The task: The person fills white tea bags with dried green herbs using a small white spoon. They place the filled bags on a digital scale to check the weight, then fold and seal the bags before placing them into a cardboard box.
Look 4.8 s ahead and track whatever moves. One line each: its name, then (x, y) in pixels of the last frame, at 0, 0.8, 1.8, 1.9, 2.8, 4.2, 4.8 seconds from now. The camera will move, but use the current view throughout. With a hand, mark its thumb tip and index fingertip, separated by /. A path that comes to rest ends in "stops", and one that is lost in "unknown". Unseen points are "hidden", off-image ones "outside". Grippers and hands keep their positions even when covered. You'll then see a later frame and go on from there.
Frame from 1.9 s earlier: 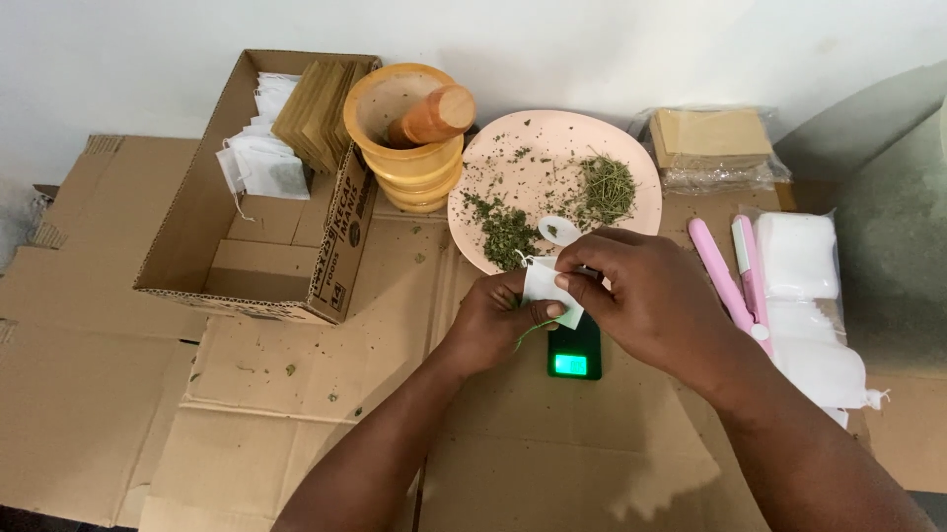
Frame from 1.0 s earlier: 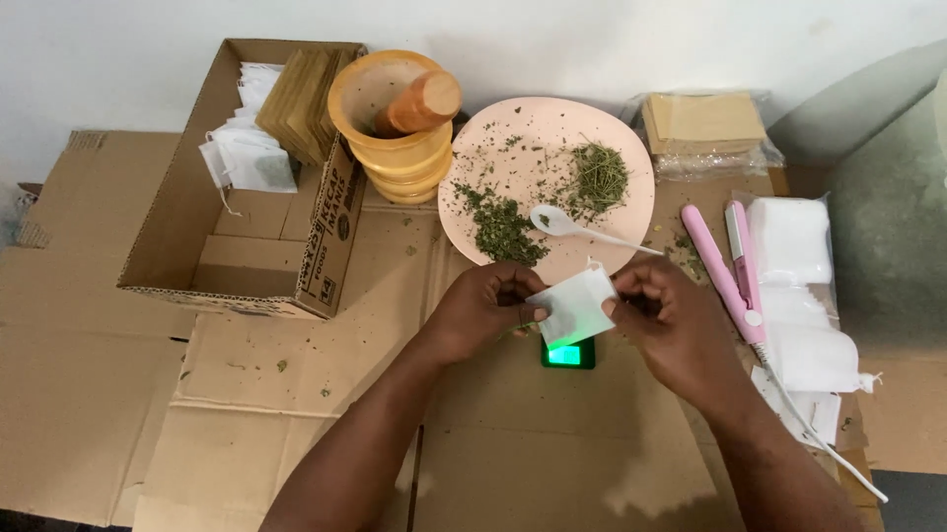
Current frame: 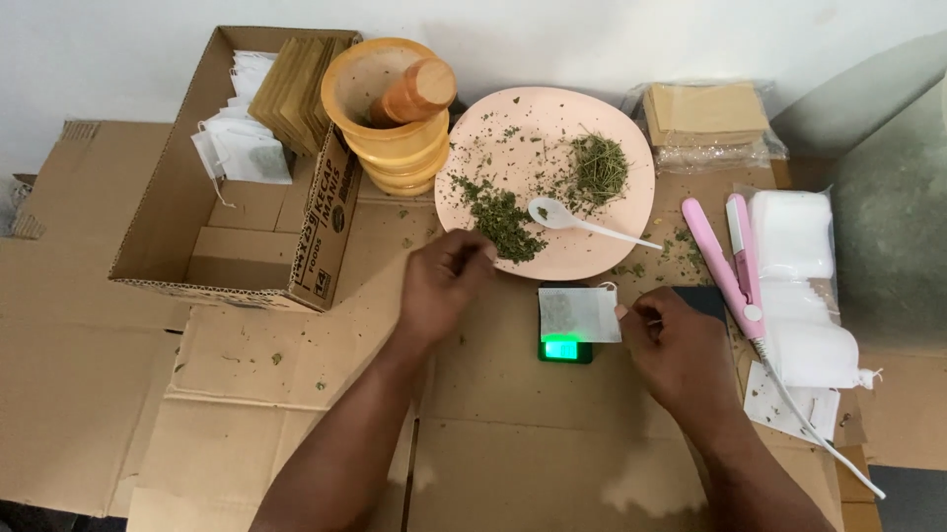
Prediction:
white tea bag filled with herbs: (579, 315) (579, 314) (579, 314) (579, 314) (582, 308) (509, 246) (426, 212)
left hand: (491, 252)/(496, 250) (442, 219)/(453, 219) (444, 223)/(455, 223) (444, 225)/(454, 225) (443, 227)/(453, 227) (513, 265)/(513, 247) (418, 223)/(420, 225)
right hand: (630, 310)/(634, 314) (645, 312)/(640, 324) (640, 307)/(638, 320) (640, 308)/(639, 320) (619, 303)/(633, 279) (526, 221)/(512, 203) (464, 204)/(458, 170)

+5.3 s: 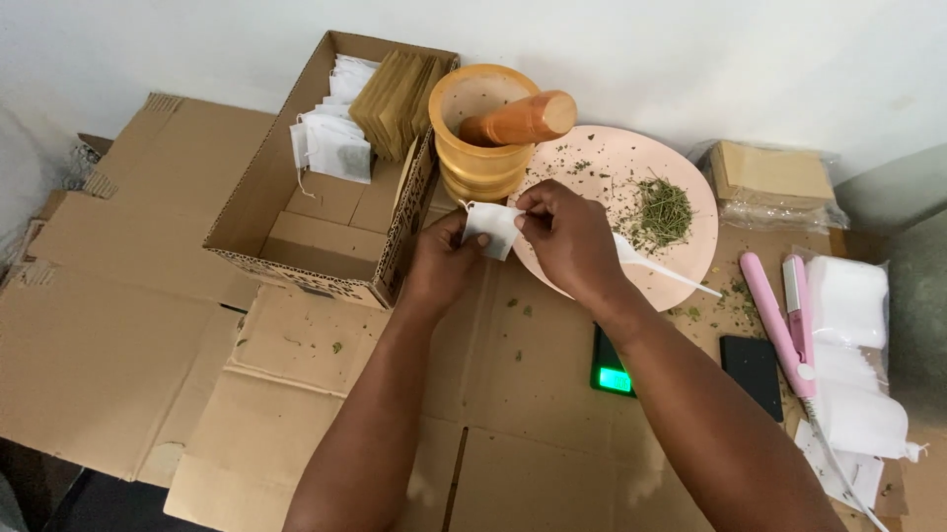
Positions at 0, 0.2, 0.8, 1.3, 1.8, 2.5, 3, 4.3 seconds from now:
white tea bag filled with herbs: (491, 229) (492, 228) (495, 227) (491, 212) (454, 180) (309, 140) (317, 147) (353, 186)
left hand: (486, 231)/(491, 225) (486, 228)/(492, 225) (494, 222)/(500, 221) (487, 205)/(487, 213) (438, 163)/(434, 140) (290, 149)/(281, 146) (282, 146)/(299, 153) (472, 226)/(470, 208)
right hand: (520, 221)/(521, 207) (523, 218)/(522, 207) (521, 216)/(520, 201) (510, 219)/(514, 219) (475, 189)/(477, 188) (336, 138)/(326, 136) (359, 141)/(343, 152) (747, 244)/(751, 235)

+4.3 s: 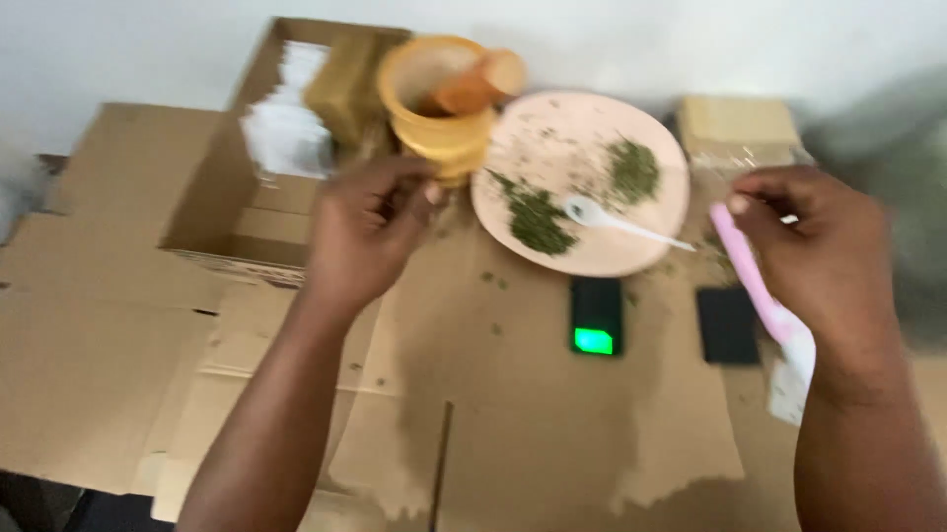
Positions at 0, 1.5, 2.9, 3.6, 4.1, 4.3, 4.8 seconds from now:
white drawstring tea bag: hidden (902, 395) (664, 238) (591, 283) (585, 277) (581, 278) (579, 284)
left hand: (435, 187)/(434, 169) (542, 286)/(547, 273) (582, 257)/(581, 234) (593, 254)/(597, 256) (605, 263)/(602, 234) (597, 262)/(594, 233) (596, 265)/(596, 238)
right hand: (732, 204)/(738, 194) (925, 429)/(933, 414) (695, 230)/(700, 224) (618, 259)/(623, 241) (611, 262)/(620, 244) (609, 262)/(617, 249) (604, 269)/(615, 267)

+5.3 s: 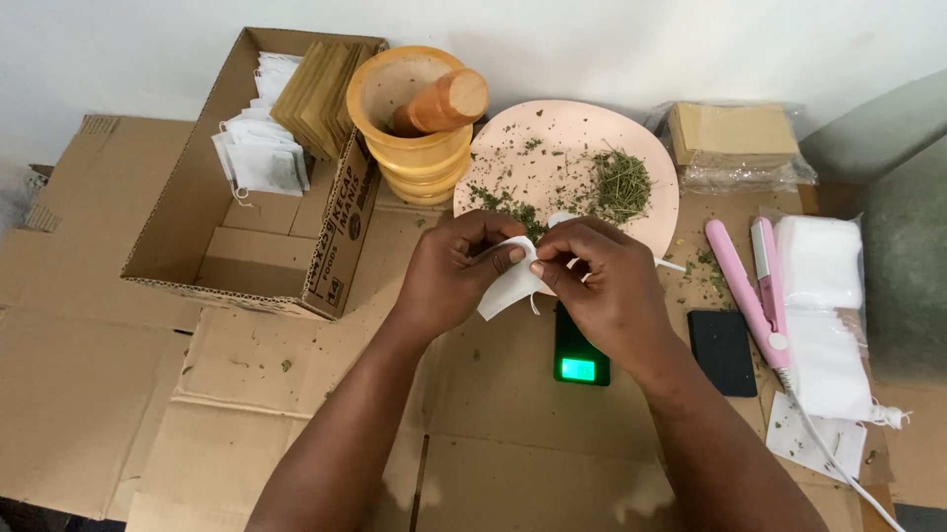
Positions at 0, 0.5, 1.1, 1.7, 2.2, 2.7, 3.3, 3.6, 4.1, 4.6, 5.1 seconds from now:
white drawstring tea bag: (511, 279) (510, 283) (512, 276) (514, 274) (513, 246) (511, 251) (509, 255) (501, 251) (496, 245) stops
left hand: (525, 249)/(525, 226) (527, 247)/(526, 237) (526, 245)/(525, 237) (529, 238)/(540, 229) (533, 273)/(521, 198) (518, 279)/(523, 215) (507, 279)/(524, 222) (488, 270)/(516, 226) (490, 262)/(509, 217) (500, 261)/(509, 218) (491, 263)/(508, 218)
right hand: (537, 258)/(541, 255) (534, 270)/(541, 259) (530, 272)/(540, 264) (529, 261)/(523, 253) (560, 257)/(533, 227) (555, 239)/(522, 230) (540, 264)/(506, 260) (596, 253)/(561, 233) (553, 389)/(606, 335) (565, 390)/(607, 342) (559, 388)/(602, 325)

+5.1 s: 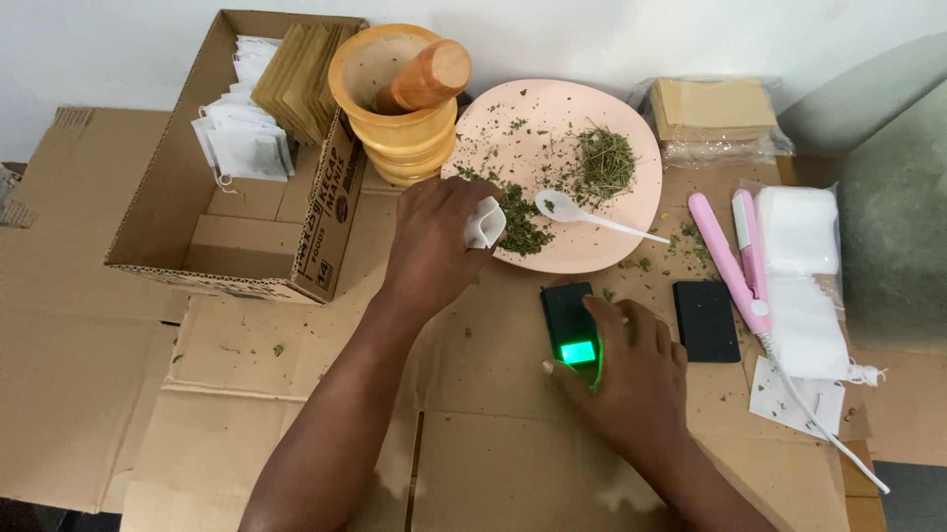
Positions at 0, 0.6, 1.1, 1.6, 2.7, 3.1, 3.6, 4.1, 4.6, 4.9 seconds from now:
white drawstring tea bag: (484, 223) (485, 223) (483, 222) (483, 222) (485, 223) (485, 224) (476, 222) (462, 219) (454, 215) (445, 209)
black digital scale with green display: (573, 325) (578, 317) (591, 311) (596, 329) (580, 332) stops
small white plastic spoon: (583, 216) (583, 216) (583, 216) (583, 216) (583, 216) (583, 216) (583, 216) (578, 205) (573, 195) (533, 197)
left hand: (480, 242)/(494, 196) (482, 241)/(494, 197) (473, 244)/(493, 195) (473, 249)/(494, 194) (476, 243)/(495, 197) (476, 246)/(496, 195) (466, 241)/(488, 198) (466, 235)/(471, 190) (458, 230)/(461, 184) (448, 226)/(453, 177)
right hand: (549, 362)/(590, 299) (576, 364)/(611, 293) (627, 354)/(596, 305) (596, 372)/(638, 317) (588, 394)/(614, 345) (592, 395)/(612, 352) (642, 324)/(652, 293) (621, 237)/(621, 216) (616, 221)/(611, 206) (596, 229)/(580, 214)

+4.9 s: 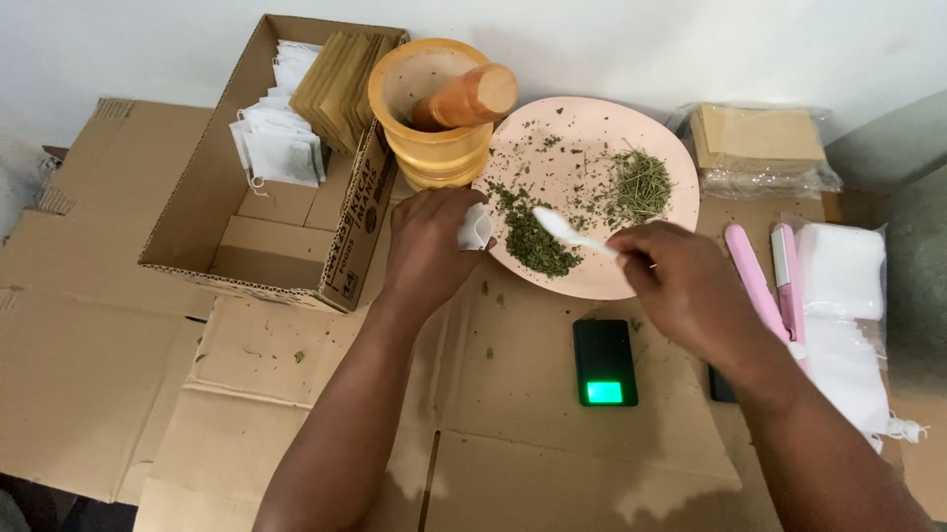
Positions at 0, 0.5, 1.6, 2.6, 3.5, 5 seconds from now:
white drawstring tea bag: (473, 228) (476, 229) (482, 233) (501, 246) (516, 254) (506, 244)
small white plastic spoon: (576, 238) (575, 254) (606, 243) (612, 240) (574, 248) (631, 217)
left hand: (475, 246)/(484, 197) (477, 248)/(485, 198) (482, 253)/(492, 203) (500, 261)/(509, 219) (525, 275)/(526, 225) (517, 263)/(512, 210)
right hand: (629, 260)/(612, 243) (620, 265)/(607, 256) (643, 248)/(624, 246) (659, 250)/(643, 239) (620, 243)/(597, 240) (676, 213)/(658, 201)

